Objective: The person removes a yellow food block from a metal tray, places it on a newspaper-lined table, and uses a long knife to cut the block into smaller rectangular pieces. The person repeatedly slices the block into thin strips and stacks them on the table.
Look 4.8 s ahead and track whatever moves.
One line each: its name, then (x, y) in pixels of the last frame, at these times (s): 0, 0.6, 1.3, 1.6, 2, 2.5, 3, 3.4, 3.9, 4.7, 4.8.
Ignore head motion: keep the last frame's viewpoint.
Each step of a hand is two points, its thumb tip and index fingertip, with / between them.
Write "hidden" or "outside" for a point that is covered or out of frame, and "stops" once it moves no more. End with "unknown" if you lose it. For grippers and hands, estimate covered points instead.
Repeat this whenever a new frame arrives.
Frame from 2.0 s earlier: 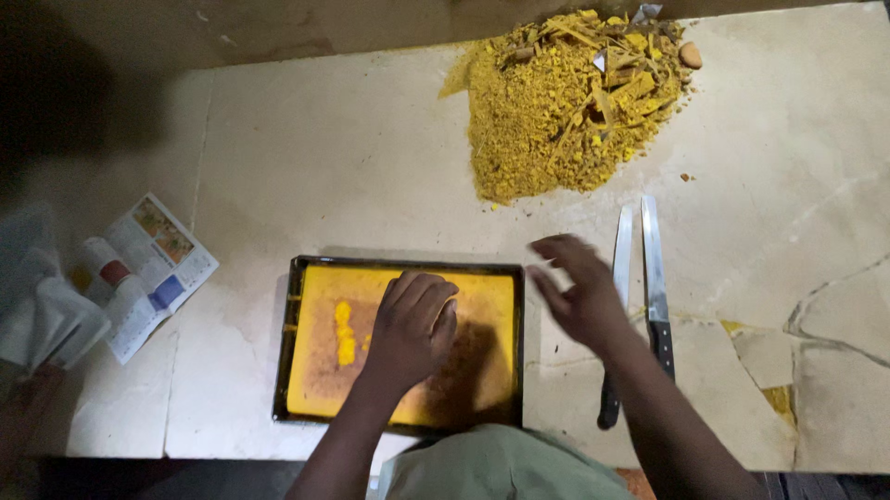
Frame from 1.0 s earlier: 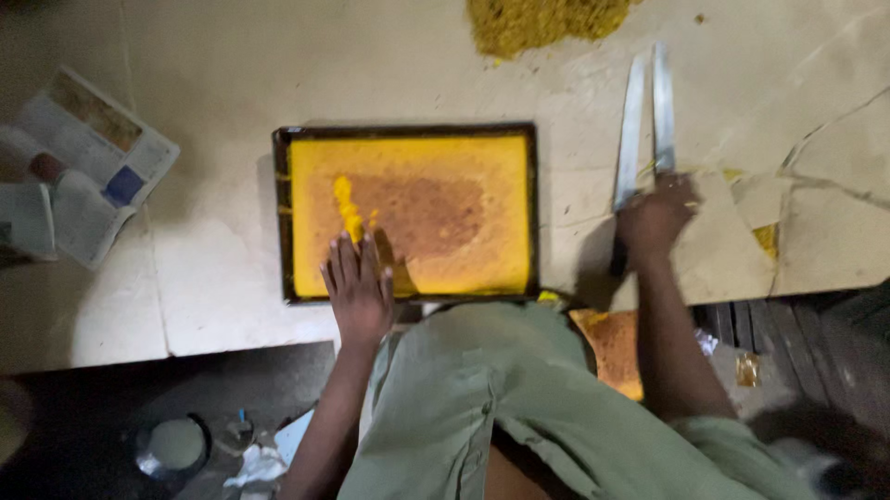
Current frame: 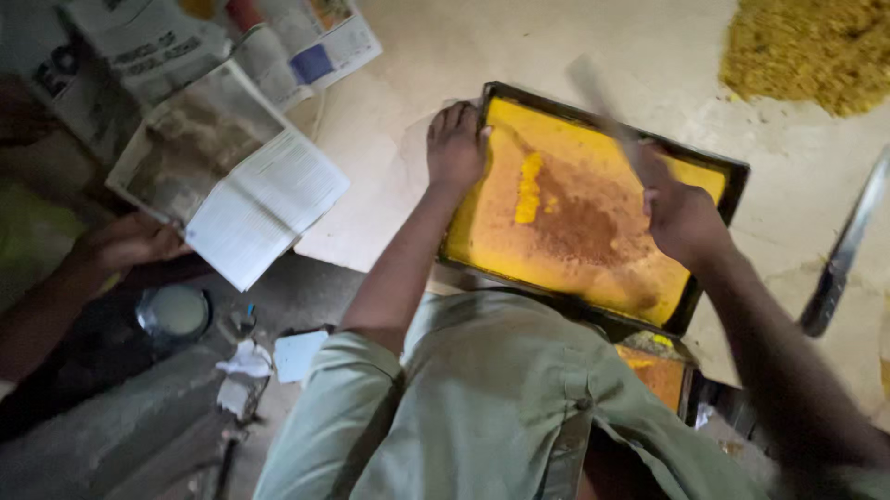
black metal baking tray: (591, 211) (566, 202) (565, 259) (553, 260) (555, 248) (588, 206) (586, 213) (573, 210) (633, 205) (631, 224) (605, 221)
yellow cake slab: (587, 211) (565, 203) (566, 246) (561, 244) (564, 235) (589, 198) (588, 211) (575, 211) (634, 202) (628, 206) (608, 206)
long black-handled knife: (619, 132) (618, 111) (732, 196) (710, 214) (698, 255) (615, 215) (479, 252) (647, 327) (548, 196) (520, 290) (530, 255)
left hand: (486, 133)/(473, 113) (484, 116)/(470, 115) (505, 123)/(491, 103) (511, 103)/(517, 81) (501, 111)/(504, 103) (477, 164)/(467, 138) (462, 160)/(443, 141) (463, 170)/(447, 148) (492, 131)/(488, 123) (521, 115)/(521, 102) (516, 113)/(514, 101)
right hand: (645, 193)/(645, 168) (667, 134)/(626, 117) (760, 251)/(751, 191) (708, 254)/(734, 207) (709, 284)/(699, 244) (666, 255)/(626, 220) (495, 276)/(483, 250) (713, 393)/(688, 358) (558, 250)/(564, 199) (531, 316)/(535, 294) (564, 296)/(563, 260)

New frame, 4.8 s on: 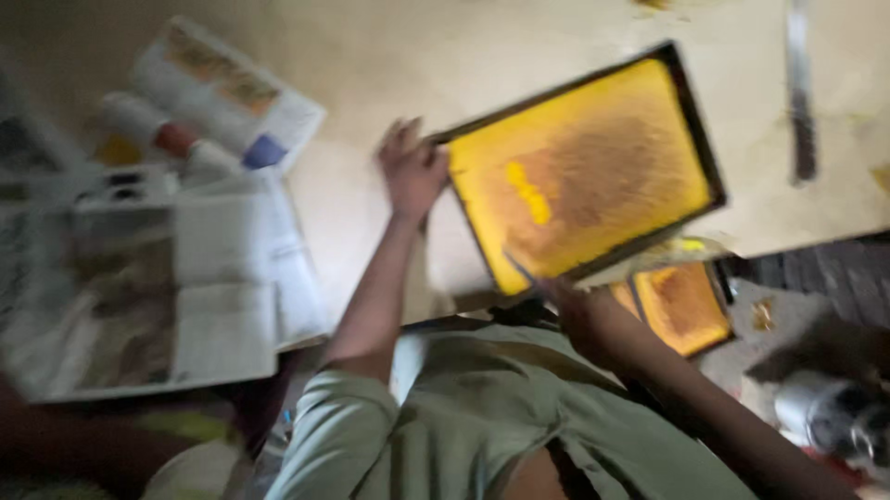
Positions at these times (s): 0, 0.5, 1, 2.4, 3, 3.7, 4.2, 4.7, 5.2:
black metal baking tray: (577, 174) (532, 149) (535, 152) (587, 199) outside outside outside stops
yellow cake slab: (574, 174) (550, 147) (542, 156) hidden (582, 169) stops
long black-handled knife: (526, 271) (846, 69) outside stops
left hand: (445, 148)/(437, 136) (424, 149)/(417, 135) (422, 180)/(413, 185) (454, 173)/(443, 163) (547, 170)/(522, 102) (844, 190)/(853, 144) (663, 185)/(663, 161) (630, 173)/(626, 163) (657, 224)/(656, 201)
right hand: (577, 311)/(560, 281) (833, 112)/(846, 93) (749, 83)/(776, 62) (726, 168)/(710, 164) outside outside outside outside (806, 104)/(821, 67)

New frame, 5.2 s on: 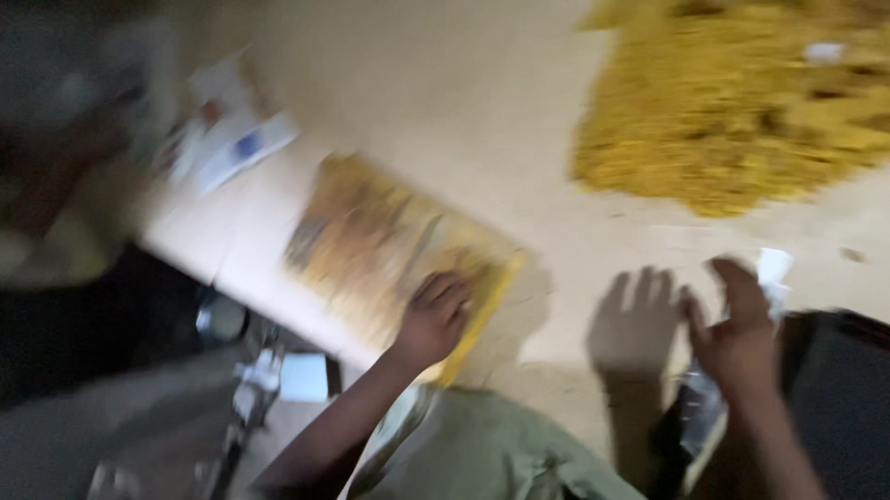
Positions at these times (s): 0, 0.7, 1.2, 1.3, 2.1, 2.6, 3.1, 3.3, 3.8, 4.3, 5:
yellow cake slab: (400, 264) (439, 264) (419, 247) (436, 245) (407, 283) (568, 252) (550, 261) (580, 287) (580, 307) (469, 178) (400, 173)
stained newspaper liner sheet: (400, 261) (439, 264) (419, 247) (436, 245) (406, 283) (568, 252) (550, 261) (580, 287) (580, 307) (469, 178) (400, 173)
left hand: (465, 305)/(472, 284) (319, 274)/(332, 273) (348, 225)/(366, 268) (373, 199)/(389, 248) (356, 289)/(360, 243) (411, 280)/(398, 237) (407, 209)/(386, 166) (489, 167)/(481, 113) (549, 120)/(550, 67) (349, 200)/(343, 170) (543, 420)/(564, 377)
right hand: (695, 305)/(724, 276) (512, 311)/(515, 307) (478, 125)/(477, 130) (501, 127)/(505, 119) (571, 286)/(584, 285) (686, 336)/(736, 368) (681, 371)/(725, 368) (707, 384)/(726, 383) (720, 380)/(719, 403) (597, 266)/(607, 279) (488, 444)/(503, 412)

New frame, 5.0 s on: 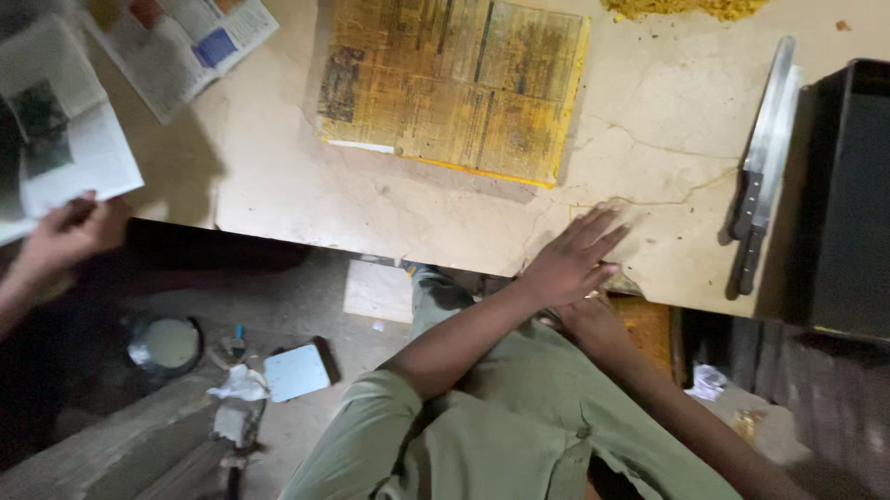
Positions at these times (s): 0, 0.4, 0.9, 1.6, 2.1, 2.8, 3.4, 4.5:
yellow cake slab: (452, 86) (452, 86) (452, 86) (423, 118) (548, 86) stops
stained newspaper liner sheet: (452, 86) (452, 86) (452, 86) (423, 116) (429, 107) stops
left hand: (610, 273)/(619, 230) (327, 213)/(317, 184) (317, 109)/(314, 81) (323, 129)/(319, 110) (497, 101)/(506, 89) (539, 100)/(550, 90) (278, 61)/(264, 20) (534, 113)/(540, 88)
right hand: (550, 331)/(552, 301) (504, 213)/(531, 165) (617, 152)/(640, 150) (529, 190)/(547, 209) (566, 127)/(556, 126) (558, 134)/(572, 117) (536, 93)/(546, 81) (618, 102)/(613, 97)

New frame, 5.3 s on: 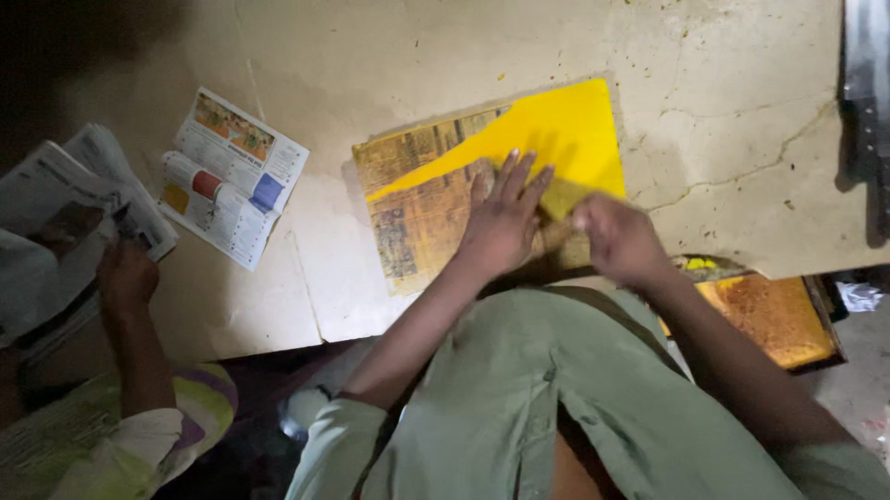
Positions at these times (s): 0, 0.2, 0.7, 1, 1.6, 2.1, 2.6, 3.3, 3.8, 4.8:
stained newspaper liner sheet: (466, 222) (466, 244) (159, 338) (248, 267) outside outside outside outside outside hidden
torn strip of stained newspaper: (417, 146) (417, 146) (417, 146) (417, 146) (417, 146) (417, 146) (417, 146) (426, 144) (335, 149) hidden
left hand: (532, 224)/(546, 174) (510, 275)/(529, 276) (60, 383)/(58, 337) (331, 252)/(340, 238) (595, 237)/(594, 213) (576, 150)/(573, 131) (536, 180)/(537, 163) (536, 106)/(528, 109) (233, 91)/(226, 89) (387, 299)/(377, 291)
right hand: (591, 223)/(585, 219) (573, 293)/(575, 284) (525, 272)/(529, 248) (460, 298)/(454, 233) outside (651, 120)/(663, 84) (665, 123)/(675, 90) (657, 127)/(667, 100) (676, 146)/(684, 123) (611, 201)/(610, 184)

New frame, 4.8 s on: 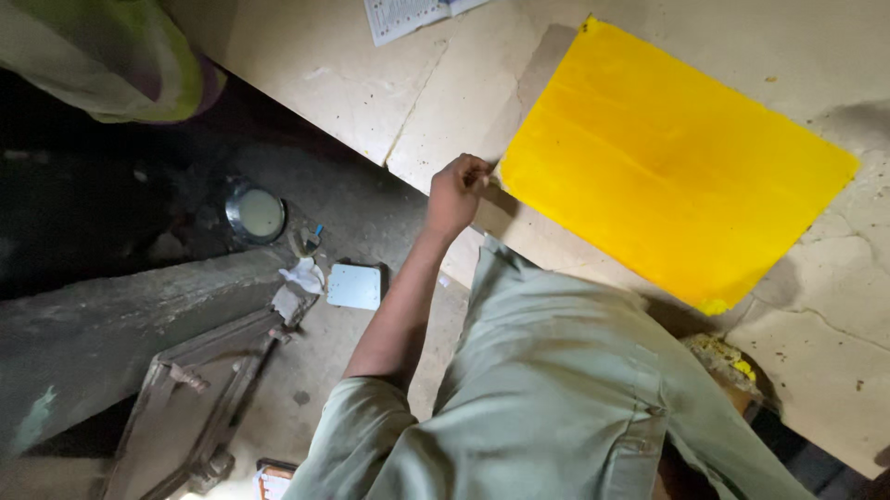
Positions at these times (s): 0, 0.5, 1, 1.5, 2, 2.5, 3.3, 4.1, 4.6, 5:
left hand: (486, 180)/(485, 165) (507, 198)/(501, 190) (481, 181)/(489, 165) (497, 127)/(501, 120) (529, 152)/(527, 154) (559, 178)/(556, 171) (594, 122)/(596, 120) (627, 25)/outside (515, 173)/(531, 137) (501, 195)/(483, 159)
right hand: (739, 267)/(752, 253) (603, 230)/(608, 221) (547, 203)/(552, 192) (584, 270)/(586, 261) (619, 256)/(619, 245) (616, 222)/(612, 214) (786, 227)/(778, 198) (663, 83)/(669, 65) (831, 240)/(841, 249) (766, 320)/(760, 314)

